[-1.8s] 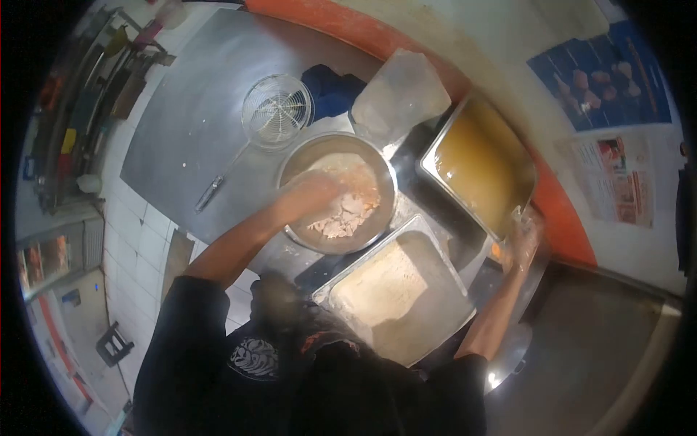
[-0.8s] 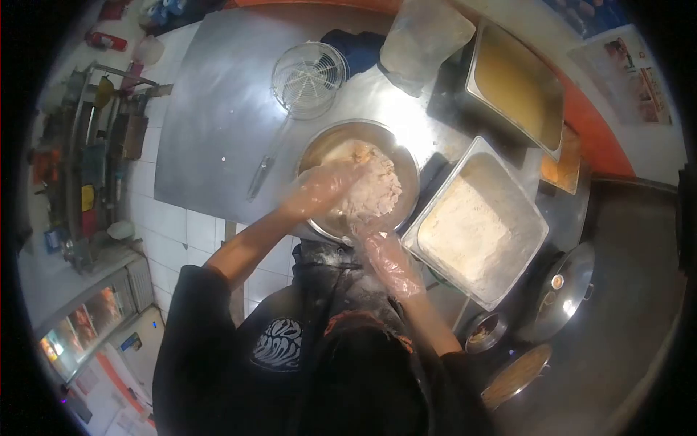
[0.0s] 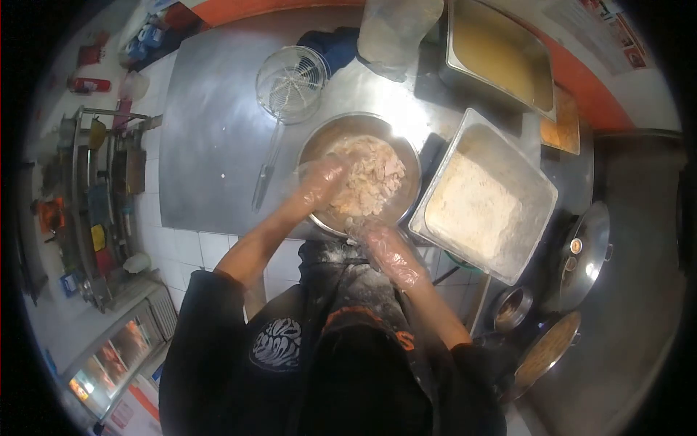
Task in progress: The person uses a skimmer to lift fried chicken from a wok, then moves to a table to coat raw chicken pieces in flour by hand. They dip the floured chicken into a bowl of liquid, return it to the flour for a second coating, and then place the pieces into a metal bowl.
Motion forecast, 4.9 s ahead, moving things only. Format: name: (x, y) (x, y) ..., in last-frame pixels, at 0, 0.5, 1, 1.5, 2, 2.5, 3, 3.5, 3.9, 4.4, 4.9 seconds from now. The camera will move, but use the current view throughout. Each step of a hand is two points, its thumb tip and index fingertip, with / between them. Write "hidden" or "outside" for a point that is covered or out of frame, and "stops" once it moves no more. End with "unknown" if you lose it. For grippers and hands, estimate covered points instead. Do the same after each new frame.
raw chicken pieces: (365, 178) (365, 179) (360, 175) (368, 173) (371, 177) (384, 181) (376, 181) (374, 178) (372, 171) stops
left hand: (349, 186)/(355, 154) (373, 177)/(385, 156) (367, 182)/(374, 157) (353, 187)/(363, 162) (364, 180)/(377, 158) (389, 167)/(395, 146) (355, 178)/(362, 153) (367, 182)/(374, 162) (383, 173)/(391, 149) (367, 184)/(380, 166) (385, 175)/(386, 150)

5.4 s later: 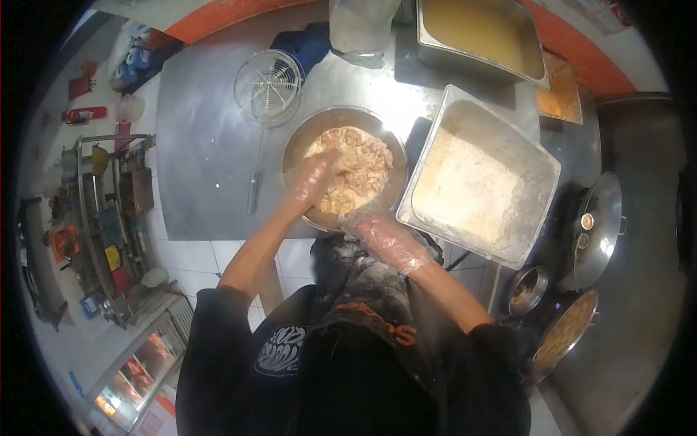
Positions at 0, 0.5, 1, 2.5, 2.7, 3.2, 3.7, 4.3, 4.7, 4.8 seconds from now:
left hand: (339, 174)/(342, 153) (323, 184)/(323, 159) (357, 170)/(354, 147) (356, 176)/(368, 154) (350, 181)/(357, 157) (348, 218)/(349, 193) (298, 147)/(338, 123) (279, 162)/(311, 139) (330, 186)/(329, 159) (334, 186)/(332, 160)
right hand: (363, 236)/(356, 233) (365, 233)/(351, 227) (365, 236)/(358, 234) (367, 236)/(354, 228) (368, 236)/(354, 229) (372, 238)/(365, 237) (340, 239)/(334, 220) (333, 248)/(321, 236) (355, 245)/(344, 237) (355, 245)/(345, 237)

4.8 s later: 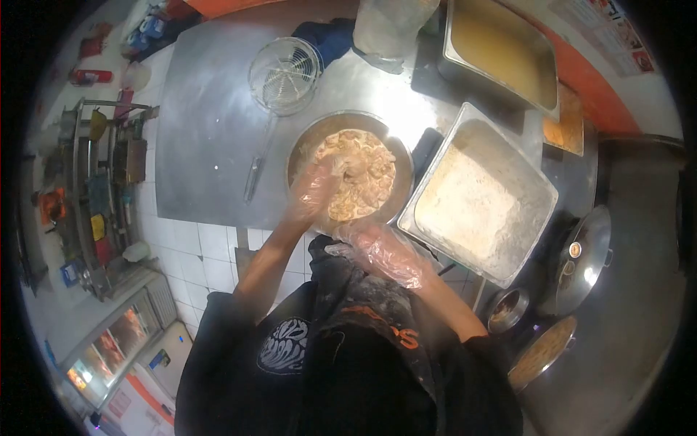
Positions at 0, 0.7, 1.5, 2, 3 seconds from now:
left hand: (339, 185)/(340, 158) (370, 167)/(366, 143) (377, 156)/(368, 135) (368, 158)/(367, 143) (347, 177)/(349, 142)

